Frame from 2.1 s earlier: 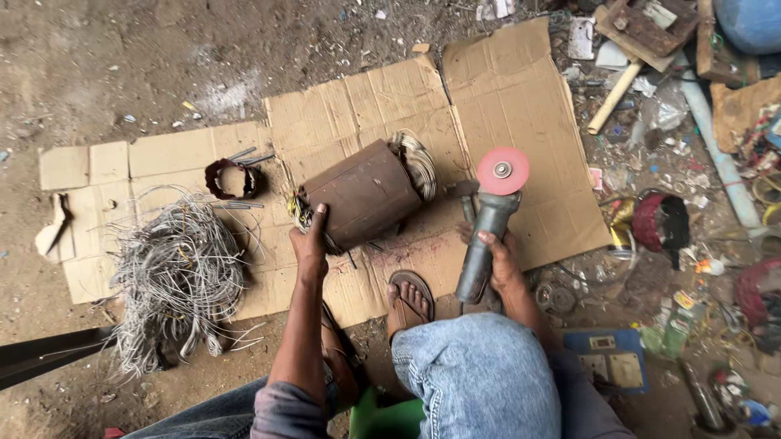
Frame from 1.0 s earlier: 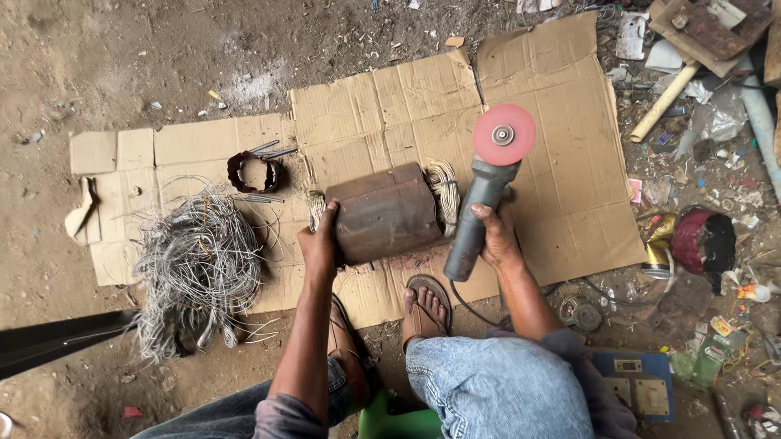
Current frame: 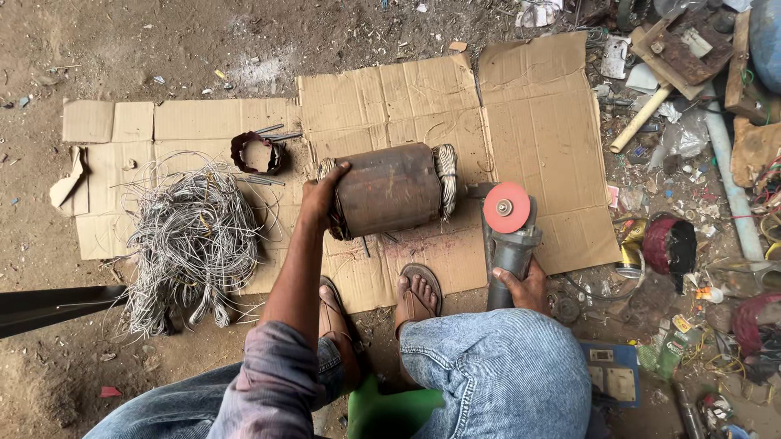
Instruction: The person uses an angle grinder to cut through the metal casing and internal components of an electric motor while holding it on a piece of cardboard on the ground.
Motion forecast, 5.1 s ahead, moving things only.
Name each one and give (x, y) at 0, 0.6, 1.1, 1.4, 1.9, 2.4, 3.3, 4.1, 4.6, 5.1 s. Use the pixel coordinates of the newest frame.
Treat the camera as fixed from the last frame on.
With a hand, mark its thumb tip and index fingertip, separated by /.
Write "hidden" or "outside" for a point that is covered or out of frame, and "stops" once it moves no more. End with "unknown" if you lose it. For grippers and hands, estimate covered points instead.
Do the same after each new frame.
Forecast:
angle grinder with red disc: (509, 250) (517, 256) (543, 275) (545, 269) (542, 271) (542, 267) (447, 201) stops
rusty cylindrical motor stator: (387, 190) (385, 188) (386, 192) (389, 195) (391, 202) (412, 196) (407, 189) stops
short thin metal rod: (365, 246) (365, 246) (365, 246) (365, 246) (365, 246) (365, 246) (365, 246) (370, 247) (376, 242) (385, 240)
left hand: (345, 168)/(340, 188) (342, 161)/(313, 183) (343, 180)/(315, 191) (346, 184)/(324, 191) (348, 194)/(342, 197) (361, 186)/(348, 191) (345, 180)/(342, 186) (381, 254)/(377, 248) (382, 240)/(363, 242) (380, 241)/(366, 240)
right hand: (497, 271)/(507, 254) (504, 278)/(511, 266) (530, 292)/(527, 282) (519, 298)/(515, 287) (525, 300)/(522, 287) (516, 311)/(516, 297) (435, 216)/(435, 172) (435, 211)/(434, 175) (434, 210)/(436, 173) (438, 214)/(434, 180)

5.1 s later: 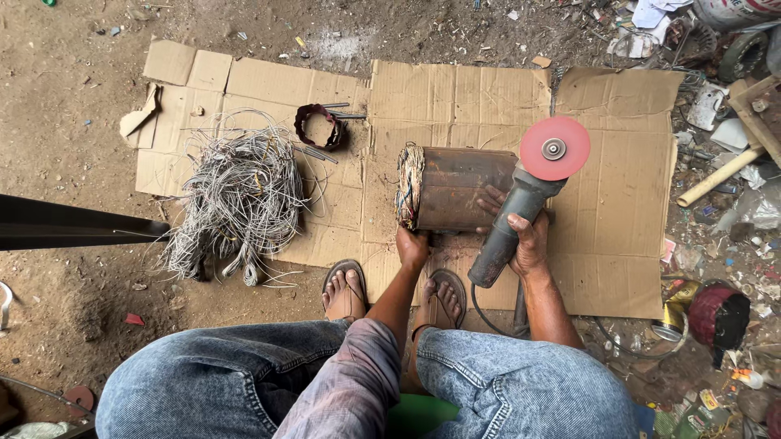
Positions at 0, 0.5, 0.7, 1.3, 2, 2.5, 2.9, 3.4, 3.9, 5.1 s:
angle grinder with red disc: (524, 204) (558, 218) (625, 253) (632, 293) (619, 295) (624, 283) (644, 278) (648, 282) (658, 278) (671, 272)
left hand: (423, 232)/(409, 229) (446, 255)/(430, 249) (483, 273)/(475, 266) (544, 349)/(551, 316) (527, 335)/(560, 296) (551, 322)/(594, 336) (523, 231)/(533, 212) (530, 171)/(511, 136) stops
right hand: (511, 216)/(508, 182) (541, 232)/(536, 203) (595, 269)/(589, 246) (593, 302)/(586, 288) (601, 299)/(593, 282) (608, 287)/(591, 275) (635, 266)/(628, 267) (636, 275)/(641, 274) (623, 269)/(665, 270) (544, 177)/(549, 177)

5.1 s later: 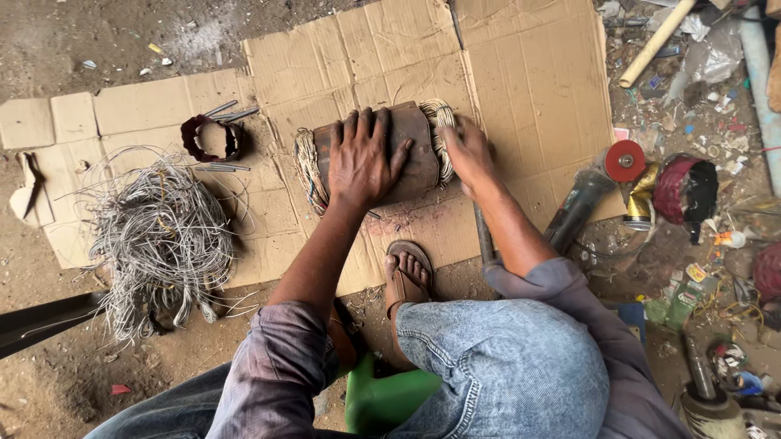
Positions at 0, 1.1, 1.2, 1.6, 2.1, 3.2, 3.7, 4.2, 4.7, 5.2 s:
left hand: (409, 140)/(379, 108) (412, 144)/(381, 108) (411, 145)/(379, 109) (408, 143)/(377, 108) (410, 141)/(379, 108) (411, 141)/(381, 107) (410, 145)/(380, 108) (413, 144)/(381, 107) (444, 207)/(438, 166) (514, 283)/(512, 234)
right hand: (441, 126)/(451, 120) (442, 107)/(442, 118) (440, 106)/(441, 116) (456, 127)/(455, 120) (448, 148)/(455, 149) (448, 148)/(455, 148) (444, 151)/(447, 151) (511, 157)/(521, 140) (564, 197)/(588, 200) (571, 215)/(571, 203)

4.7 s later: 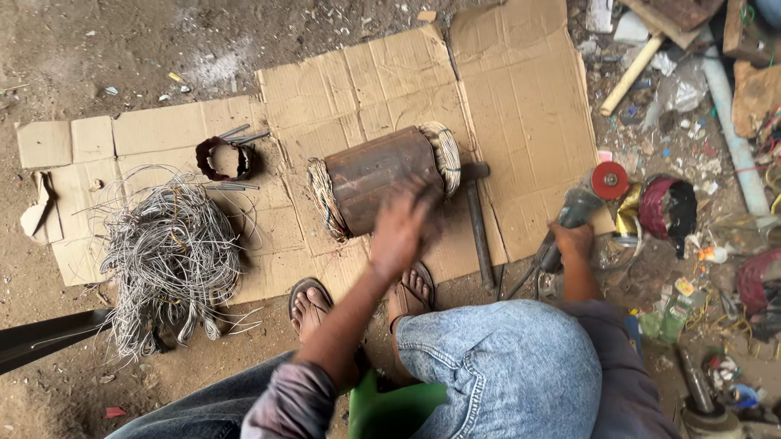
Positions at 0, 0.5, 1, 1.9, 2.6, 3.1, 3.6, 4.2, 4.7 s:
angle grinder with red disc: (574, 216) (559, 221) (568, 225) (522, 211) (490, 205) (487, 207) (491, 200) (487, 196) (481, 199)
left hand: (441, 224)/(436, 186) (508, 295)/(504, 250) (499, 293)/(499, 258) (419, 212)/(411, 177) (421, 205)/(377, 131) stops
right hand: (547, 220)/(568, 223) (555, 233)/(555, 223) (544, 236)/(539, 215) (512, 234)/(540, 192) (494, 233)/(540, 171) (492, 236)/(540, 173) (497, 230)/(546, 163) (493, 218)/(542, 146) (489, 221)/(539, 148)

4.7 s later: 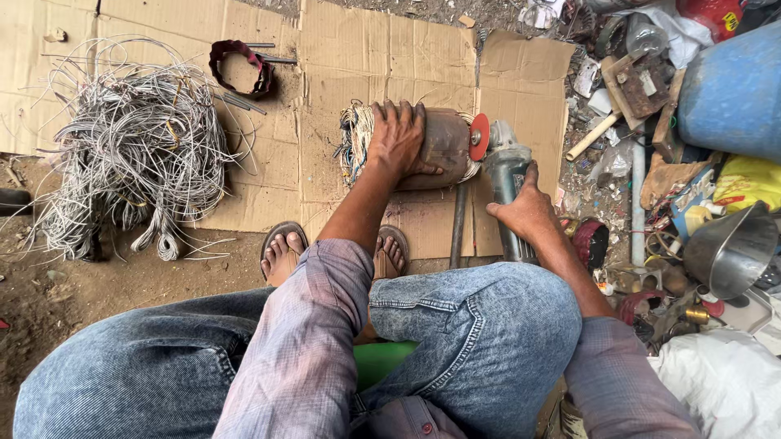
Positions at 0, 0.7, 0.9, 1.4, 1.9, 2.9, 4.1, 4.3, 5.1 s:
angle grinder with red disc: (508, 183) (508, 178) (508, 178) (508, 188) (508, 180) (507, 192) (500, 191) (498, 187) (518, 228)
right hand: (491, 209)/(542, 163) (490, 203)/(540, 158) (491, 206)/(539, 161) (491, 217)/(539, 176) (491, 210)/(537, 168) (492, 223)/(534, 183) (482, 223)/(528, 183) (481, 220)/(524, 180) (504, 244)/(511, 233)

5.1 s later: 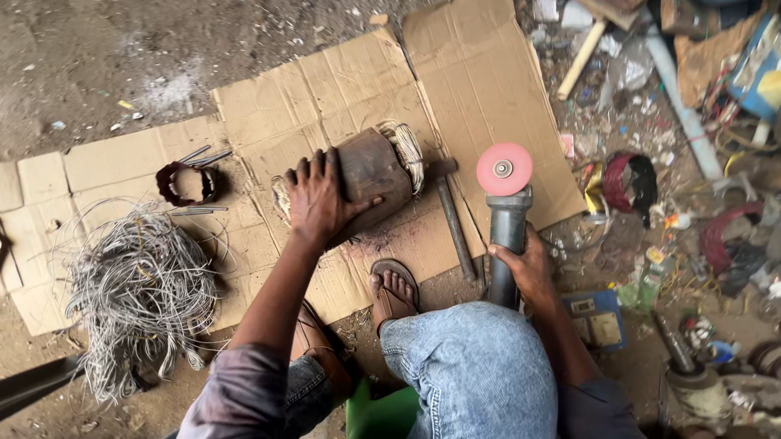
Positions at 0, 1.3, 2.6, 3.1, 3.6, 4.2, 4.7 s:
angle grinder with red disc: (506, 223) (483, 220) (490, 220) (522, 228) (511, 211) (516, 200) (500, 229)
left hand: (379, 206)/(325, 146) (375, 202)/(331, 151) (371, 203)/(333, 150) (408, 233)/(396, 193) (462, 272)/(497, 268) (389, 225)/(390, 192) (344, 178)/(311, 161)
right hand: (492, 249)/(503, 229) (472, 250)/(489, 215) (477, 245)/(490, 217) (512, 246)/(507, 240) (505, 226)/(487, 222) (501, 201)/(511, 201) (471, 207)/(489, 199)

